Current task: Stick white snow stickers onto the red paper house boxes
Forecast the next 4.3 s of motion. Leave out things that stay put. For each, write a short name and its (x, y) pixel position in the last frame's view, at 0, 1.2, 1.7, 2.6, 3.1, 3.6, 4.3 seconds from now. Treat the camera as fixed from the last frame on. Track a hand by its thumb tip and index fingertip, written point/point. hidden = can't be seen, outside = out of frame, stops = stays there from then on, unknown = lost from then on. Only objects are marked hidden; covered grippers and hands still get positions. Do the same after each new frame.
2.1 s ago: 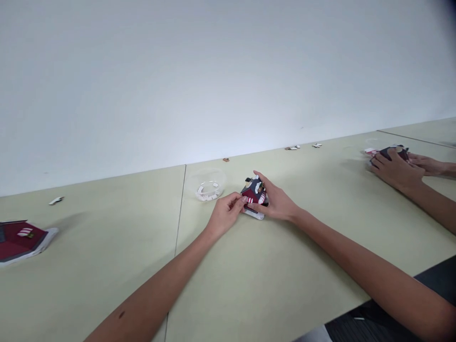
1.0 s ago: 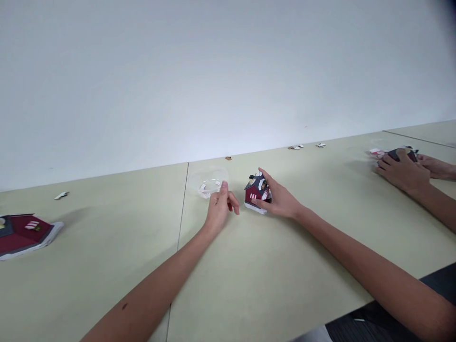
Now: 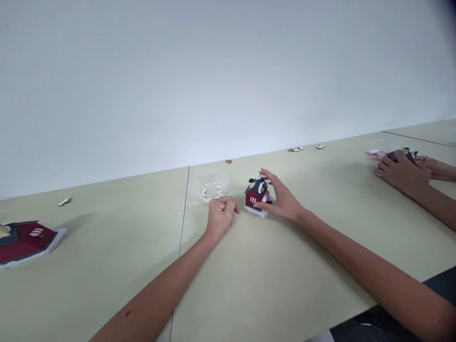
red paper house box: (257, 198) (256, 198) (257, 198) (251, 214) (150, 211) (98, 205) (81, 207)
red paper house box: (400, 158) (400, 158) (400, 158) (400, 158) (400, 158) (317, 174) (266, 188)
left hand: (232, 203)/(234, 221) (253, 206)/(248, 202) (251, 205)/(250, 203) (260, 224)/(259, 192) (160, 209)/(146, 188) (105, 200)/(90, 191) (218, 184)/(221, 185)
right hand: (255, 205)/(261, 170) (266, 189)/(262, 185) (267, 188)/(262, 185) (256, 196)/(247, 189) (336, 150)/(339, 143) (315, 163)/(318, 157) (264, 186)/(266, 167)

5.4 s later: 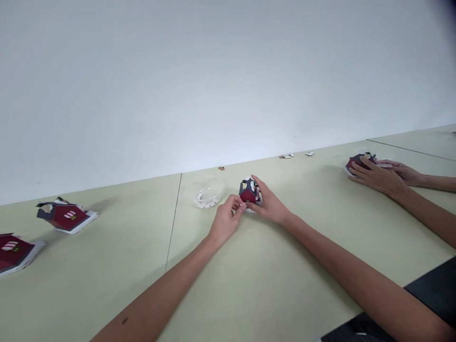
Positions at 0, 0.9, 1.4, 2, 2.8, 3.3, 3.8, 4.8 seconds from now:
left hand: (246, 206)/(246, 206) (244, 205)/(245, 207) (240, 202)/(241, 205) (240, 201)/(237, 203) (237, 199)/(233, 200) (242, 203)/(238, 205) (243, 203)/(239, 206) (242, 203)/(236, 202)
right hand: (248, 204)/(252, 176) (245, 207)/(248, 179) (244, 206)/(247, 180) (244, 205)/(248, 180) (266, 183)/(264, 179) (264, 186)/(264, 184) (292, 173)/(281, 186) (256, 193)/(250, 187)

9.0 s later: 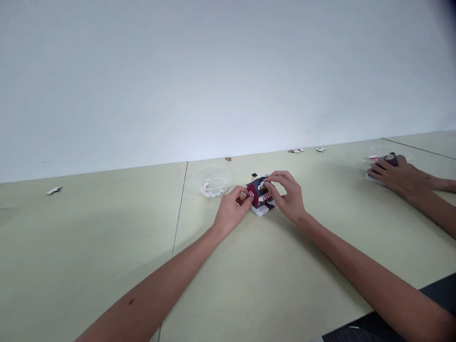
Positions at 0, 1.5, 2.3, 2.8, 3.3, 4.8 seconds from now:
red paper house box: (260, 195) (262, 193) (262, 218) (86, 226) (11, 233) (11, 233)
red paper house box: (386, 164) (386, 164) (386, 164) (386, 164) (335, 187) (275, 194)
small white striped sticker: (251, 194) (254, 195) (267, 222) (94, 227) (13, 229) (13, 229)
left hand: (253, 197)/(251, 197) (255, 198)/(254, 197) (269, 227)/(270, 197) (102, 219)/(87, 204) (38, 197)/(4, 187) (216, 192)/(215, 191)
right hand: (269, 184)/(265, 182) (270, 181)/(267, 179) (284, 176)/(267, 164) (342, 157)/(346, 151) (327, 165)/(324, 164) (259, 195)/(262, 170)

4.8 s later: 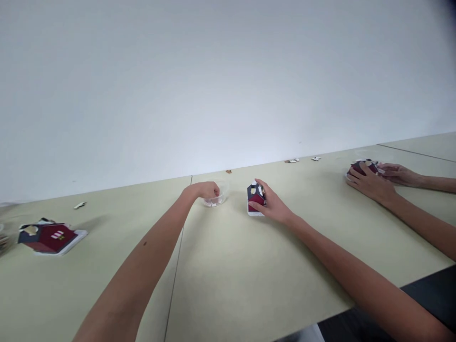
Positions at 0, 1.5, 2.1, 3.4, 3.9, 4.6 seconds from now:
red paper house box: (256, 199) (249, 198) stops
left hand: (216, 201)/(216, 201) (244, 205)/(242, 205) (244, 204)/(241, 206) (244, 206)/(240, 208) (245, 204)/(242, 210) (246, 208)/(247, 211)
right hand: (252, 203)/(255, 181) (245, 211)/(252, 180) (244, 209)/(249, 182) (244, 211)/(250, 182) (245, 209)/(250, 181) (248, 208)/(252, 179)

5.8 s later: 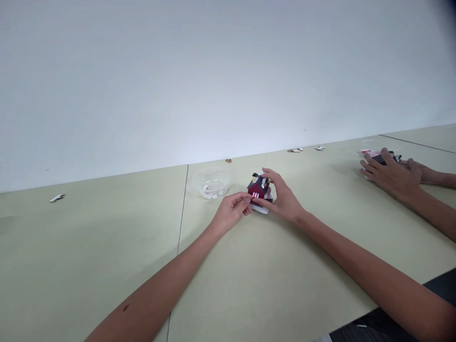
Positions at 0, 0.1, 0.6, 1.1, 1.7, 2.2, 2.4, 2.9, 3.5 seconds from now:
red paper house box: (259, 193) (260, 191) (261, 189) (261, 188) (258, 199) (251, 200) (250, 200) (252, 198) (256, 204)
small white striped sticker: (256, 196) (256, 194) (257, 192) (257, 191) (260, 198) (260, 206) (257, 204) (259, 203) hidden
left hand: (252, 199)/(256, 199) (252, 199)/(256, 198) (252, 200)/(255, 193) (253, 201)/(255, 193) (258, 206)/(247, 179) (259, 209)/(248, 180) (257, 208)/(248, 181) (258, 207)/(250, 180) (256, 209)/(254, 183)
right hand: (256, 200)/(261, 176) (257, 198)/(261, 176) (257, 195)/(263, 173) (259, 194)/(263, 172) (259, 206)/(259, 174) (262, 202)/(254, 180) (261, 200)/(255, 181) (260, 201)/(255, 180) (256, 207)/(251, 183)

